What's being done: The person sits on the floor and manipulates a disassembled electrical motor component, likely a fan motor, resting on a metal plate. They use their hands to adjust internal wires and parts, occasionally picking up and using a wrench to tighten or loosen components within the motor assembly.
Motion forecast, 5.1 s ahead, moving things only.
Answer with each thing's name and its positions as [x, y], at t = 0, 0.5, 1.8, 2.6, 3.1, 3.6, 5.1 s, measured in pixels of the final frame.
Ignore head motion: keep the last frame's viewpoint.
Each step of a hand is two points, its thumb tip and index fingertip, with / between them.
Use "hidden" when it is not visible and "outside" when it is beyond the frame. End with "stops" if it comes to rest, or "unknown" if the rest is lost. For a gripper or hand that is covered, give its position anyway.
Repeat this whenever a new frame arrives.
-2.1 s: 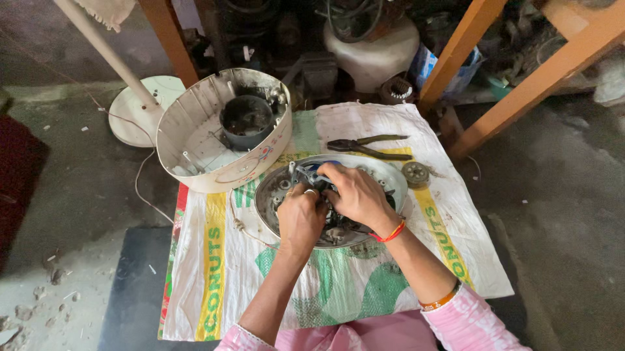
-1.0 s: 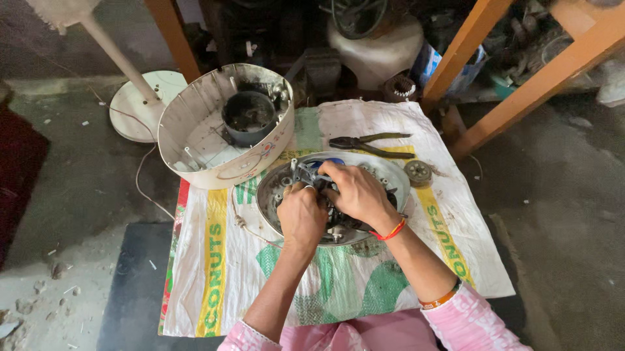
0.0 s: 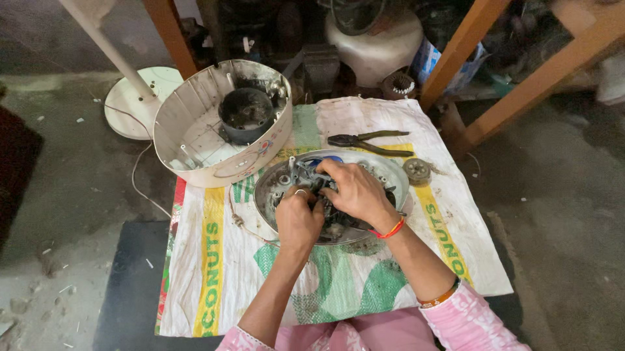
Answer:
left hand: [320, 202]/[313, 200] [319, 202]/[312, 200] [319, 206]/[308, 191] [323, 205]/[313, 191] [317, 203]/[319, 189] [315, 202]/[316, 187] [336, 234]/[316, 199]

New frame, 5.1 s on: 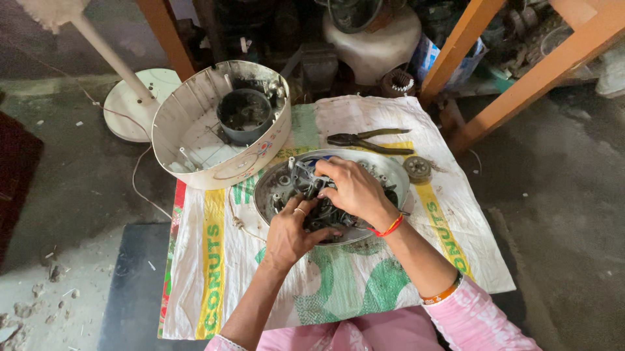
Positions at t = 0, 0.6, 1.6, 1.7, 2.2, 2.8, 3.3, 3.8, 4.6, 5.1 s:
left hand: [336, 234]/[316, 199] [327, 224]/[317, 201] [323, 205]/[315, 201] [322, 205]/[314, 201] [319, 204]/[315, 196] [319, 210]/[316, 198] [319, 205]/[314, 199] stops
right hand: [322, 193]/[320, 173] [323, 192]/[320, 174] [328, 192]/[321, 174] [327, 193]/[319, 174] [329, 190]/[321, 172] [326, 190]/[322, 172] [326, 192]/[322, 171] [326, 191]/[317, 171] [371, 238]/[369, 177] [371, 237]/[364, 179]

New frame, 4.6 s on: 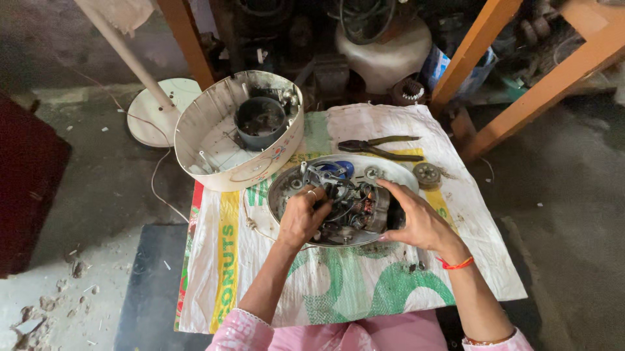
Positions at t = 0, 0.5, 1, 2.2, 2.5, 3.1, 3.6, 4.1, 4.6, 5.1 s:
right hand: [382, 241]/[379, 180] [382, 239]/[375, 183] [384, 235]/[385, 180] [386, 227]/[385, 190] [387, 219]/[383, 190] [386, 221]/[384, 192] [385, 223]/[384, 189] [377, 219]/[377, 188] stops

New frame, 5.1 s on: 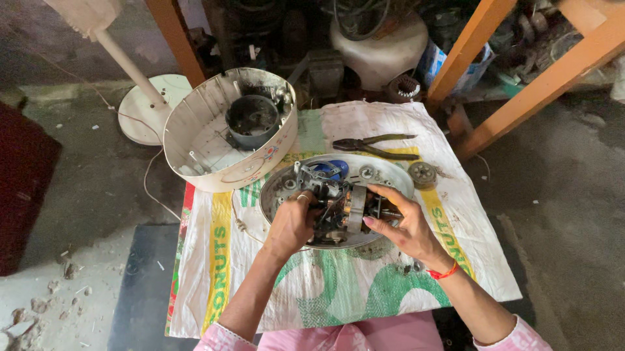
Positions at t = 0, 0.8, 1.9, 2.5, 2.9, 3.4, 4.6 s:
left hand: [313, 211]/[314, 203] [317, 210]/[309, 189] [312, 197]/[313, 173] [323, 205]/[316, 171] [310, 195]/[310, 170] stops
right hand: [366, 222]/[368, 190] [365, 221]/[368, 189] [372, 217]/[373, 188] [374, 213]/[372, 189] [374, 214]/[379, 187] [368, 220]/[372, 193] [371, 210]/[377, 187]

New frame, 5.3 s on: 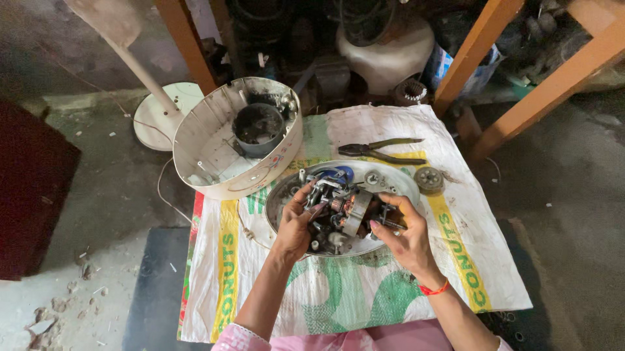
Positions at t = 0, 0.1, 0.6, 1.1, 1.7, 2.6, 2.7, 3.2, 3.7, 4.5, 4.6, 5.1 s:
left hand: [321, 209]/[318, 182] [320, 208]/[319, 183] [320, 204]/[323, 186] [314, 207]/[315, 182] [311, 198]/[319, 185] [304, 194]/[319, 186] [304, 193]/[319, 187] [308, 196]/[319, 190] [322, 213]/[323, 190] stops
right hand: [373, 224]/[379, 200] [373, 227]/[380, 202] [378, 224]/[382, 198] [381, 219]/[383, 196] [384, 197]/[377, 168] [330, 208]/[327, 196] [330, 207]/[330, 199] [330, 210]/[331, 205] [336, 205]/[329, 204] [331, 207]/[328, 202] [330, 205]/[324, 190] [327, 202]/[326, 187]

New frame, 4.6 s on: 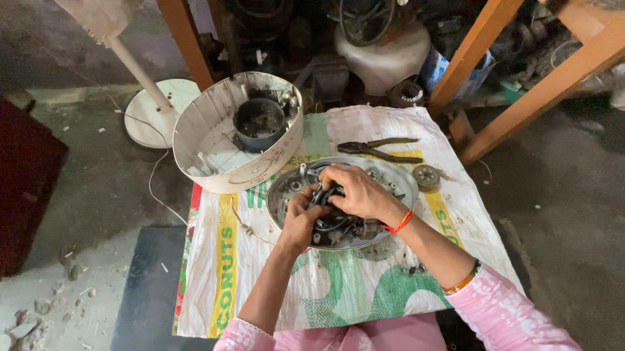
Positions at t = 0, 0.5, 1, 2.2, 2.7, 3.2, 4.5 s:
left hand: [327, 210]/[327, 186] [326, 207]/[326, 185] [326, 206]/[323, 184] [320, 188]/[327, 185] [311, 182]/[323, 183] [315, 189]/[324, 183] [318, 205]/[322, 177]
right hand: [332, 198]/[326, 182] [329, 195]/[328, 179] [332, 191]/[326, 174] [337, 192]/[328, 162] [338, 198]/[333, 191] [336, 198]/[334, 194] [335, 204]/[328, 195]

